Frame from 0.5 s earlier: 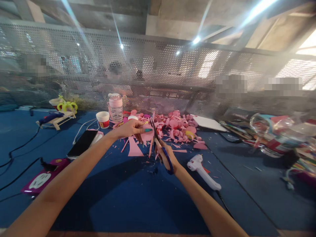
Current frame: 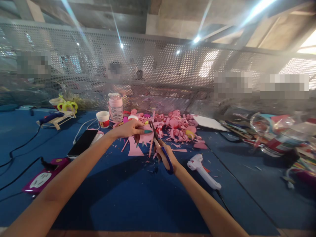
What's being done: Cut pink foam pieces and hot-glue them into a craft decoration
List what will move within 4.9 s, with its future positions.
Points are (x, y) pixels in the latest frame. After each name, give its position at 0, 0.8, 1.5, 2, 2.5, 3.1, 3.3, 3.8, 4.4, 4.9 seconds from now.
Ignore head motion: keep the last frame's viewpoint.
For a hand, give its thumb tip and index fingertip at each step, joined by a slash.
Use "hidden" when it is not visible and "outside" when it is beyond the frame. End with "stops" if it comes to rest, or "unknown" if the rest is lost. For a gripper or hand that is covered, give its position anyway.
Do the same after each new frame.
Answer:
blue-handled scissors: (160, 145) (159, 146) (165, 144) (167, 143) (165, 144) (164, 145) stops
rounded pink foam piece: (147, 134) (144, 135) (145, 144) (146, 140) (152, 132) stops
left hand: (149, 134)/(141, 134) (147, 134)/(138, 134) (147, 143)/(145, 139) (148, 140)/(148, 136) (155, 132)/(148, 136) (154, 132)/(146, 134) stops

